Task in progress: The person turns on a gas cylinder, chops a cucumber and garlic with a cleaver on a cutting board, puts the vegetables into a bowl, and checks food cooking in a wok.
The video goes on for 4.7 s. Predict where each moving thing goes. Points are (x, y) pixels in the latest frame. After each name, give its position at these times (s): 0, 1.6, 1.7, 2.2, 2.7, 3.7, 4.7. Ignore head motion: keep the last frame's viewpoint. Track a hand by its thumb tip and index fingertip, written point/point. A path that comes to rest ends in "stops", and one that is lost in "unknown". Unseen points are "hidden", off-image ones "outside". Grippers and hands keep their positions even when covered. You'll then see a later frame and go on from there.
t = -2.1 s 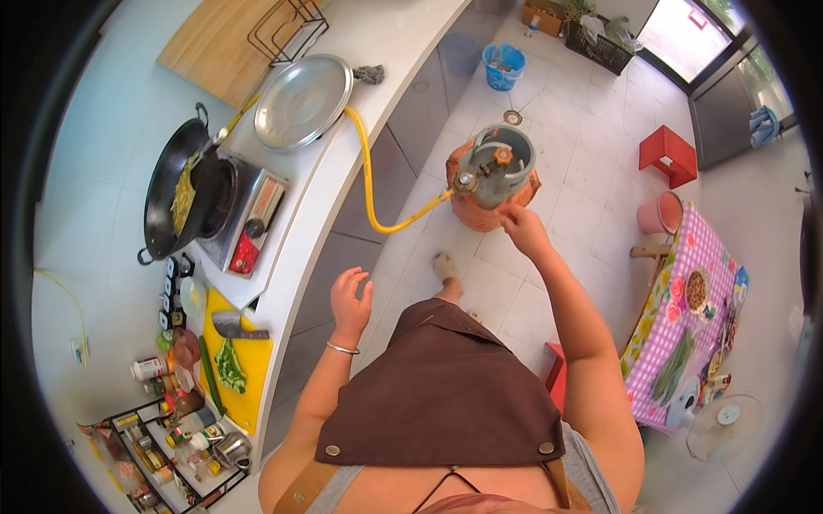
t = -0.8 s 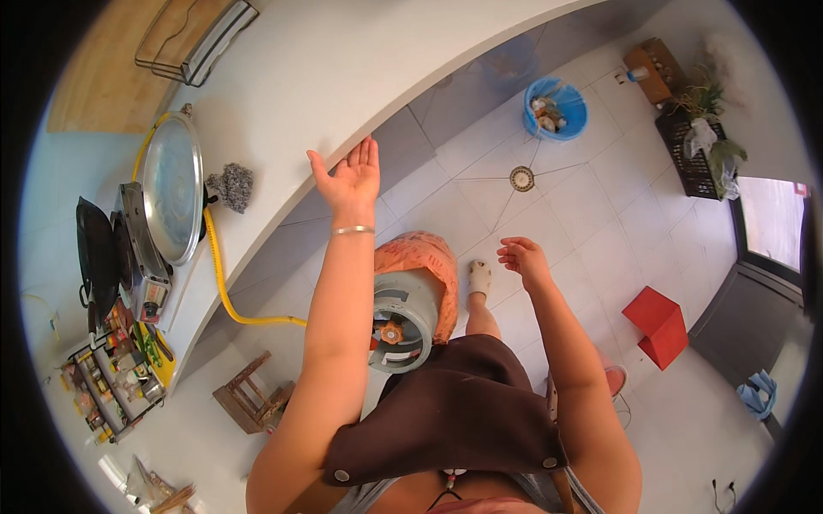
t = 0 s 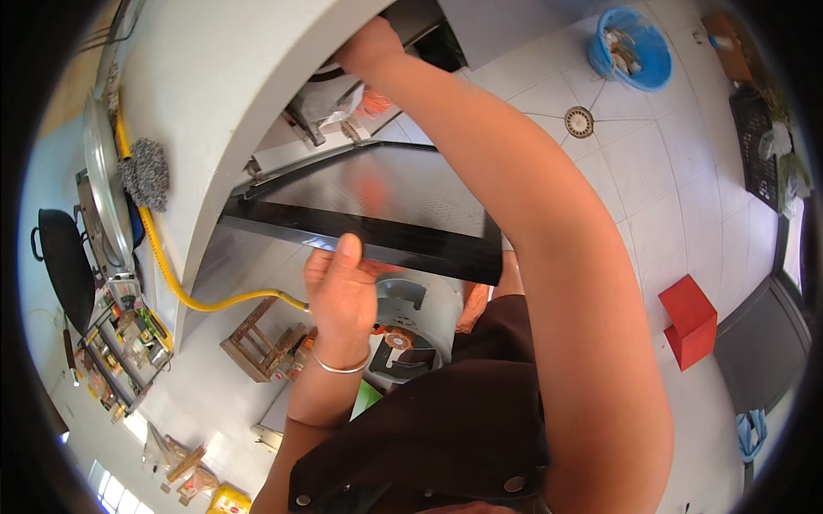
stainless steel bowl: hidden (709, 254) (675, 256) (217, 384) (198, 381) (195, 347) (154, 329)
glossy gray cabinet door: (373, 212) (374, 116) (374, 116) (374, 116) hidden hidden hidden
left hand: (346, 238)/(355, 236) (330, 361)/(342, 344) (302, 381)/(309, 371) (233, 419)/(237, 400) (218, 397)/(217, 389) (208, 358)/(210, 349) (168, 336)/(172, 332)
right hand: (333, 48)/(336, 34) (704, 275)/(718, 269) (696, 263)/(709, 259) (224, 386)/(226, 386) (186, 368)/(192, 364) (157, 309)/(146, 295) (162, 302)/(150, 286)

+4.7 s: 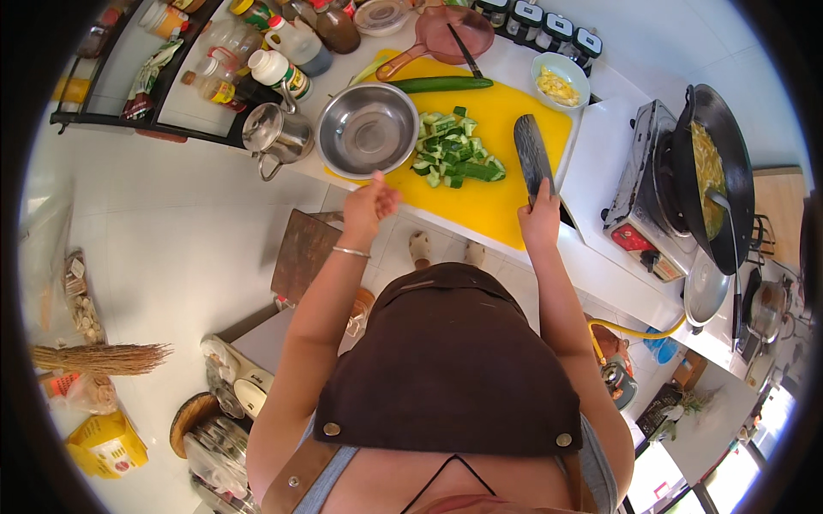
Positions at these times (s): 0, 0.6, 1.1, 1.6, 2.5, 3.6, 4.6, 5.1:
cleaver with dark handle: (532, 161) (501, 188) (500, 196) (412, 148) (522, 180) (482, 164) (515, 183) (493, 186)
pile of chopped cucumber: (454, 149) (470, 141) (476, 138) (384, 109) (362, 133) stops
left hand: (386, 180)/(386, 182) (500, 182)/(477, 136) (506, 166)/(491, 135) (394, 125)/(371, 104) (485, 150)/(471, 121) (485, 148)/(483, 135) (459, 150)/(432, 117) (450, 178)/(422, 146)
right hand: (529, 206)/(546, 181) (499, 212)/(501, 217) (497, 212)/(499, 216) (416, 176)/(423, 180) (519, 213)/(519, 217) (475, 190)/(477, 193) (511, 218)/(513, 220) (492, 220)/(494, 224)

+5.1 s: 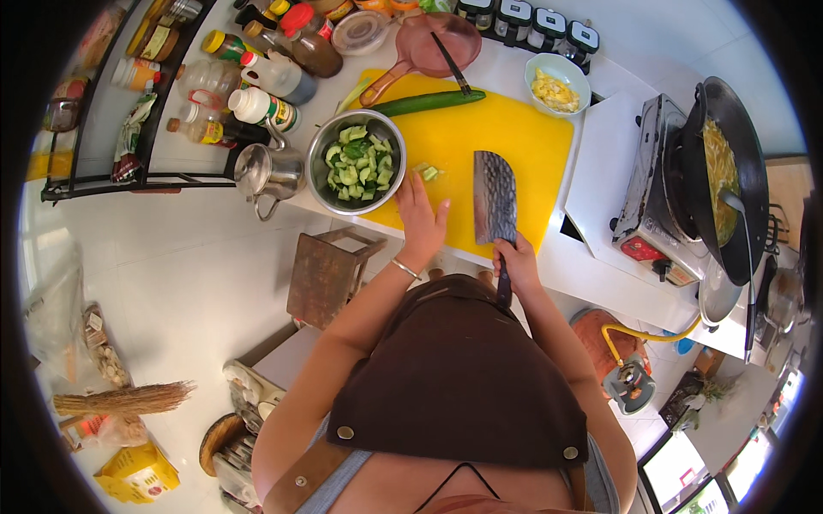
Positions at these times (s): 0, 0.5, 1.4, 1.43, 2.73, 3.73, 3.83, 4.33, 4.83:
cleaver with dark handle: (495, 206) (465, 190) (557, 227) (561, 230) (524, 175) (546, 194) (501, 212) (505, 198) (502, 187)
long green cucumber: (423, 102) (423, 102) (439, 107) (447, 110) (465, 196) (446, 215) (447, 216) (449, 214) (453, 205)
left hand: (450, 199)/(419, 170) (445, 177)/(440, 148) (454, 110)/(454, 103) (463, 116)/(463, 108) (423, 226)/(415, 209) (395, 241)/(393, 225) (396, 242)/(394, 226) (402, 236)/(395, 227) (411, 233)/(401, 225)
right hand: (497, 239)/(499, 243) (463, 231)/(466, 235) (546, 264)/(548, 264) (548, 268)/(550, 266) (534, 239)/(542, 199) (503, 258)/(515, 227) (495, 263)/(501, 230) (496, 252)/(508, 218) (474, 258)/(480, 231)

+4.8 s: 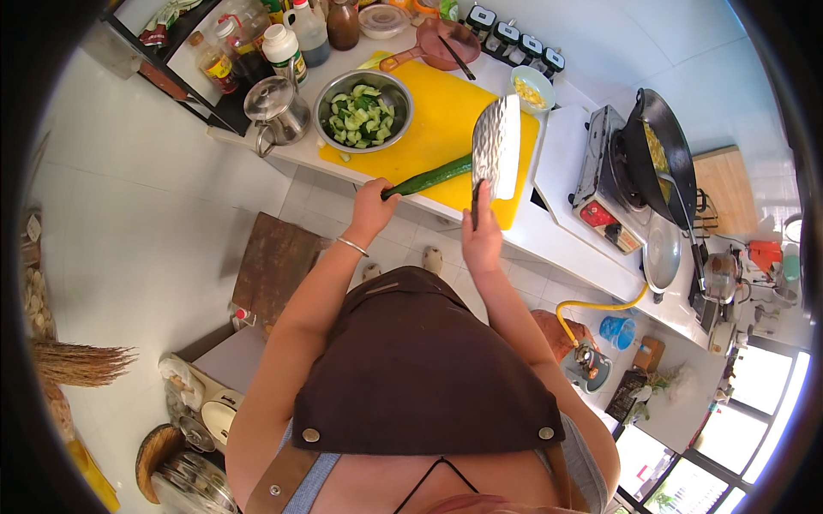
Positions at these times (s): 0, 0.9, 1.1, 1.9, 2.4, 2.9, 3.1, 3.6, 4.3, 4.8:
cleaver with dark handle: (495, 152) (448, 180) (463, 151) (446, 183) (463, 188) (478, 182) (492, 186) (452, 189) (474, 179) (485, 173)
long green cucumber: (444, 172) (465, 162) (455, 163) (472, 159) (471, 157) (479, 156) stops
cucumber stem end: hidden hidden hidden hidden hidden (403, 152) (437, 97) (440, 74) stops
left hand: (400, 196)/(390, 189) (406, 188)/(399, 190) (402, 187)/(397, 190) (410, 180)/(410, 185) (404, 183)/(403, 184) (408, 158)/(407, 159) (431, 142)/(427, 138) (422, 187)/(422, 176) (422, 185)/(420, 175) (425, 175)/(423, 166)
right hand: (463, 217)/(475, 186) (444, 230)/(450, 197) (450, 220)/(460, 185) (449, 234)/(447, 202) (473, 227)/(477, 230) (479, 226)/(482, 228) (495, 223)/(497, 227) (466, 215)/(470, 222) (488, 200)/(489, 210) (497, 192)/(498, 202)

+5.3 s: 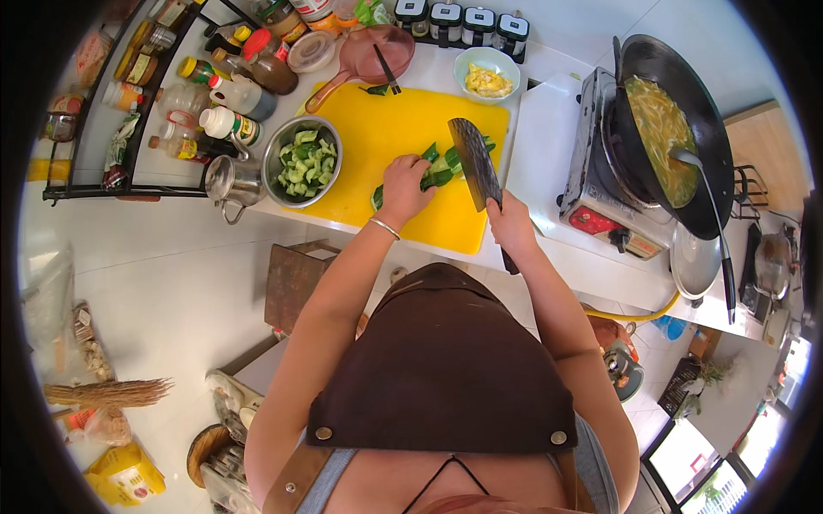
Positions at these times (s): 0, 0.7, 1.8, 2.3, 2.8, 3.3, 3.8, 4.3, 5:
cleaver with dark handle: (476, 168) (459, 166) (486, 150) (490, 191) (439, 170) (326, 156) (444, 194) (399, 207) (393, 167)
long green cucumber: (437, 170) (438, 163) (442, 166) (432, 176) (444, 149) (328, 132) (309, 155) stops
left hand: (429, 184)/(424, 165) (430, 174)/(425, 160) (423, 161)/(420, 143) (417, 207)/(418, 143) (458, 162)/(455, 133) (339, 141)/(328, 115) (366, 222)/(351, 184) (414, 195)/(400, 163) (308, 177)/(302, 158)
right hand: (488, 200)/(493, 206) (477, 191)/(483, 195) (494, 187)/(498, 193) (489, 219)/(487, 228) (443, 196)/(444, 202) (345, 188)/(351, 195) (458, 233)/(458, 237) (412, 236)/(415, 240) (421, 206)/(430, 205)

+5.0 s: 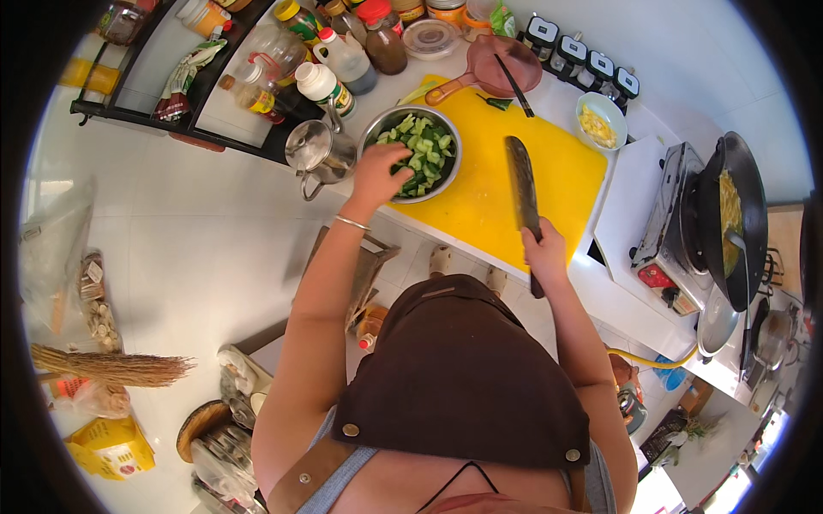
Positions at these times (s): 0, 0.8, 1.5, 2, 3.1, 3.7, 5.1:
cleaver with dark handle: (522, 191) (554, 192) (553, 193) (548, 196) stops
cucumber stem end: (498, 103) (498, 103) (498, 103) (498, 103) (498, 103) (498, 103) (534, 419)
left hand: (408, 171)/(406, 149) (374, 180)/(378, 181) (385, 174)/(385, 171) (435, 213)/(441, 200) (541, 169)/(548, 181) (487, 154)/(485, 139) (536, 351)/(553, 340)
right hand: (522, 232)/(529, 232) (551, 240)/(563, 216) (553, 239)/(559, 220) (566, 219)/(571, 213) (658, 138)/(657, 138) (631, 64)/(624, 58) (556, 437)/(556, 435)

